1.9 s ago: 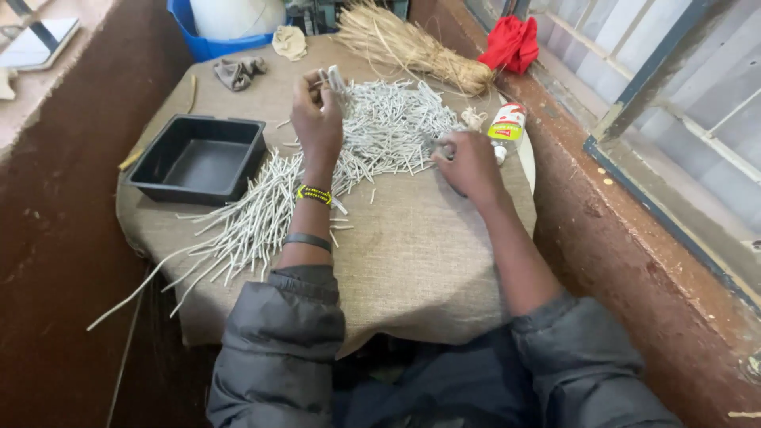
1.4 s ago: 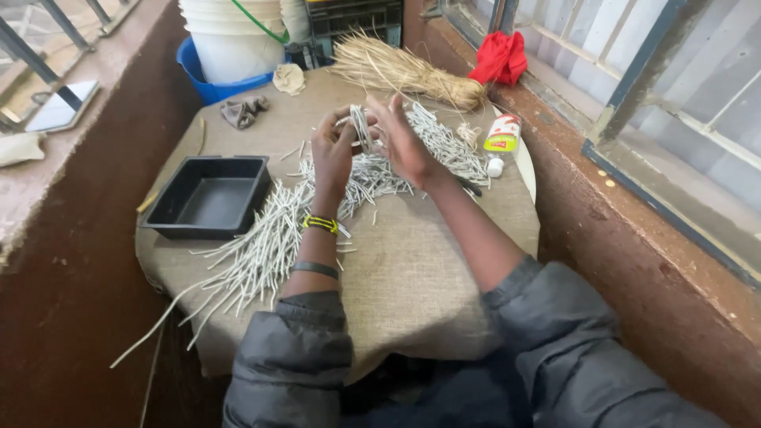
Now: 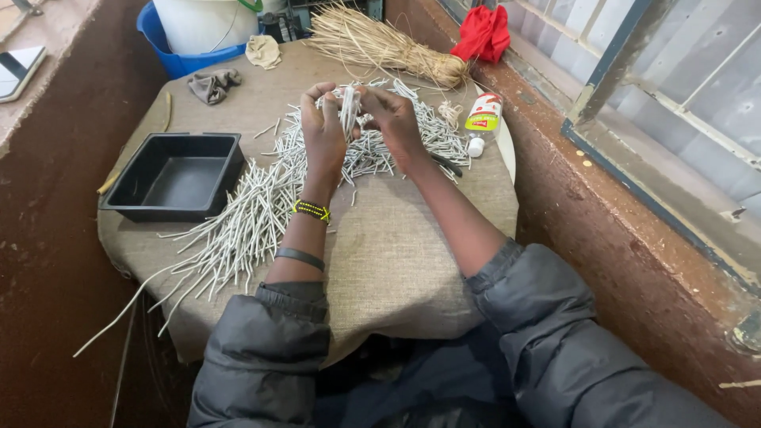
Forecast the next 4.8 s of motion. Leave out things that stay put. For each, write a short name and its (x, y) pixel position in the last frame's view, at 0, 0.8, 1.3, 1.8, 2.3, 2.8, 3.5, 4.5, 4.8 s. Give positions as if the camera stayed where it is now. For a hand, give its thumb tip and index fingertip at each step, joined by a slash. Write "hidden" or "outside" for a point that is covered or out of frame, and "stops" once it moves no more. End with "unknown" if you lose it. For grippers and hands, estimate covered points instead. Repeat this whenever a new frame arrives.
small bundle of white wire pieces: (348, 109) (341, 108) (339, 98) (342, 114) (332, 123) (339, 118) (339, 121) (344, 126) (347, 115)
left hand: (327, 94)/(330, 84) (337, 90)/(353, 105) (341, 90)/(345, 111) (332, 95)/(343, 115) (315, 98)/(332, 136) (315, 107)/(321, 127) (331, 101)/(342, 126) (341, 108)/(343, 129) (335, 97)/(352, 122)
right hand: (354, 89)/(344, 86) (350, 110)/(347, 91) (357, 95)/(359, 109) (346, 111)/(352, 135) (340, 115)/(337, 137) (349, 121)/(344, 103) (344, 123)/(350, 118) (346, 119)/(360, 114) (347, 120)/(355, 91)

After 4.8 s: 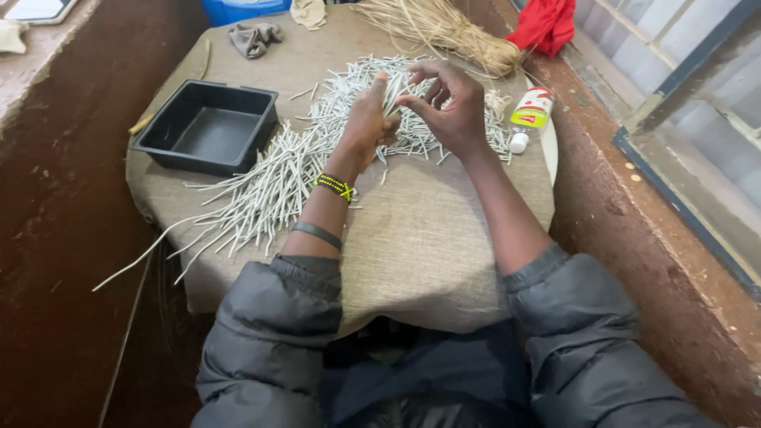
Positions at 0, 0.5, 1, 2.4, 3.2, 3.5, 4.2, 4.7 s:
small bundle of white wire pieces: (394, 93) (388, 85) (407, 105) (395, 98) (404, 86) (406, 105) (393, 98) (405, 98)
left hand: (384, 72)/(398, 102) (372, 55)/(393, 81) (404, 91)/(405, 77) (403, 97)/(393, 92) (414, 81)/(412, 79) (409, 70)/(411, 101) (385, 84)/(396, 102) (397, 81)/(408, 107)
right hand: (394, 99)/(409, 69) (376, 105)/(376, 108) (399, 112)/(408, 115) (403, 117)/(397, 102) (413, 75)/(389, 80) (409, 75)/(381, 110) (400, 100)/(407, 88) (409, 100)/(414, 95)

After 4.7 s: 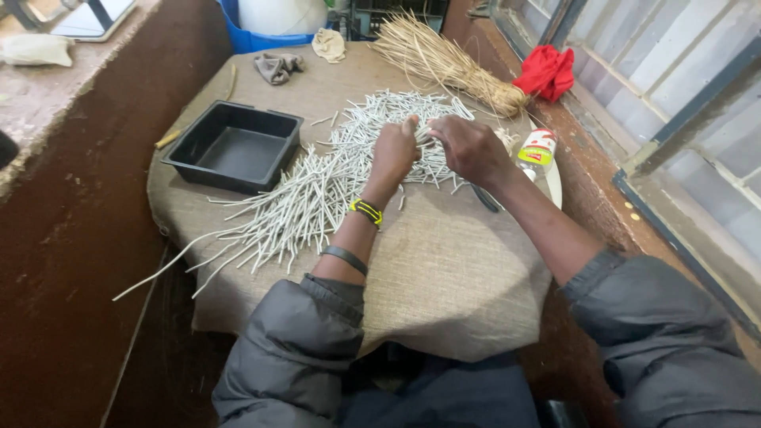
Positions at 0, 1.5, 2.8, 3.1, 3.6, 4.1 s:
small bundle of white wire pieces: (422, 131) (424, 188) (411, 197) (415, 171) (421, 124) (428, 122)
left hand: (415, 115)/(423, 139) (440, 164)/(434, 179) (433, 183)/(432, 189) (432, 164)/(433, 149) (432, 123)/(421, 123) (421, 111)/(422, 138)
right hand: (428, 133)/(432, 129) (433, 204)/(429, 191) (433, 221)/(445, 208) (425, 199)/(427, 182) (414, 121)/(415, 112) (435, 112)/(431, 116)

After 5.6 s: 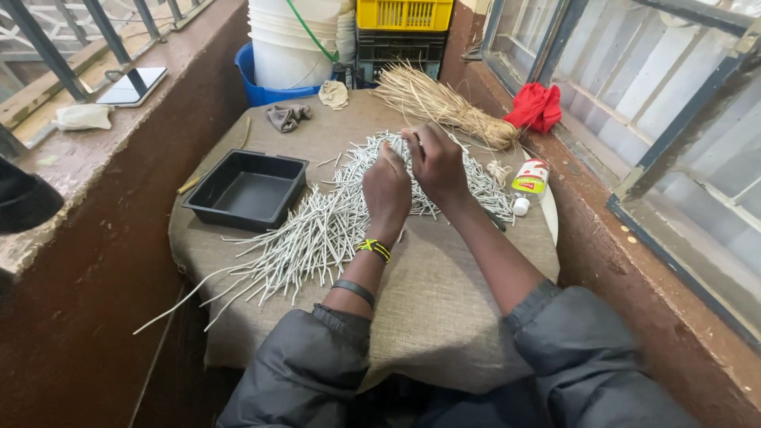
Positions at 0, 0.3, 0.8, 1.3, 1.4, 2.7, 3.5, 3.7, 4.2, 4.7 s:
small bundle of white wire pieces: (403, 149) (407, 154) (411, 156) (400, 158) (399, 160) (404, 167) (411, 184) (412, 182) stops
left hand: (390, 145)/(402, 168) (395, 150)/(403, 177) (402, 146)/(414, 171) (392, 147)/(402, 176) (393, 143)/(404, 176) (388, 152)/(403, 182) (404, 159)/(421, 185) (401, 156)/(420, 176) (401, 152)/(417, 192) (394, 165)/(416, 194)
right hand: (401, 131)/(407, 137) (406, 138)/(419, 155) (420, 133)/(416, 165) (399, 151)/(396, 144) (398, 151)/(399, 151) (412, 152)/(418, 179) (403, 159)/(393, 167) (406, 159)/(388, 165) (411, 149)/(392, 156) (406, 153)/(395, 166)

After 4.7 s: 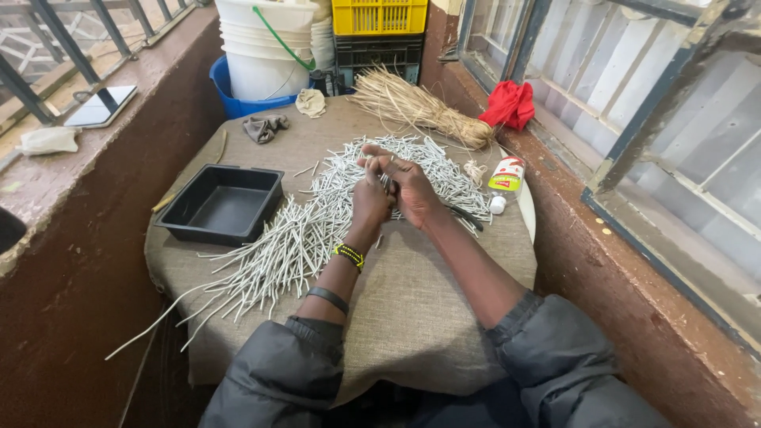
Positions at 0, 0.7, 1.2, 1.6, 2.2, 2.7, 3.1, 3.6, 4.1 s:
small bundle of white wire pieces: (385, 178) (385, 182) (394, 177) (372, 173) (372, 170) (368, 171) (363, 178) (369, 164) (369, 171)
left hand: (370, 167)/(394, 194) (369, 161)/(397, 186) (390, 161)/(401, 175) (371, 155)/(378, 155) (363, 145)/(378, 161) (353, 144)/(370, 150) (338, 152)/(355, 152) (368, 147)/(368, 148) (361, 148)/(371, 159)
right hand: (376, 155)/(366, 168) (377, 154)/(359, 149) (391, 141)/(365, 141) (371, 168)/(374, 147) (374, 170)/(375, 166) (356, 183)/(356, 166) (354, 188)/(356, 174) (362, 168)/(368, 157) (374, 158)/(370, 167)

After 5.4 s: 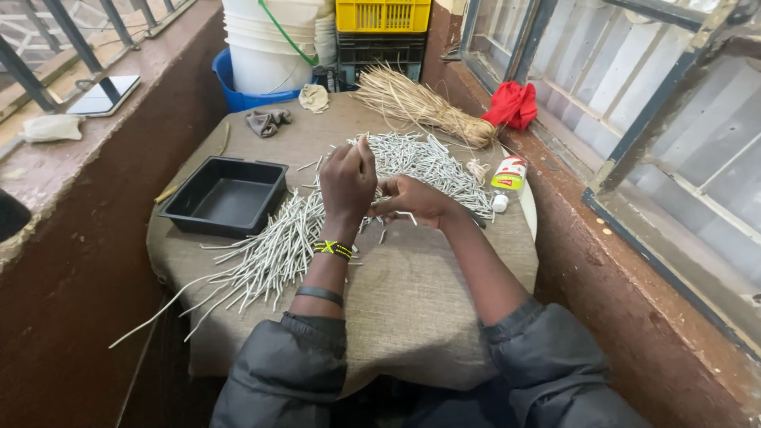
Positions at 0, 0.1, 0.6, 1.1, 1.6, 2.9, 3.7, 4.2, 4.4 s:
single bent white wire piece: (405, 214) (403, 214) (392, 217) (380, 210) (368, 202) hidden hidden hidden hidden
left hand: (366, 141)/(363, 170) (366, 140)/(363, 168) (370, 149)/(365, 170) (361, 147)/(359, 169) (321, 146)/(332, 172) (322, 125)/(346, 166) (328, 132)/(329, 126) (324, 134)/(332, 164) (307, 139)/(320, 157)
right hand: (366, 212)/(365, 204) (361, 207)/(363, 217) (369, 225)/(369, 224) (366, 214)/(361, 209) (344, 225)/(367, 217) (365, 192)/(362, 175) (374, 187)/(359, 176) (360, 207)/(348, 210) (356, 201)/(340, 195)

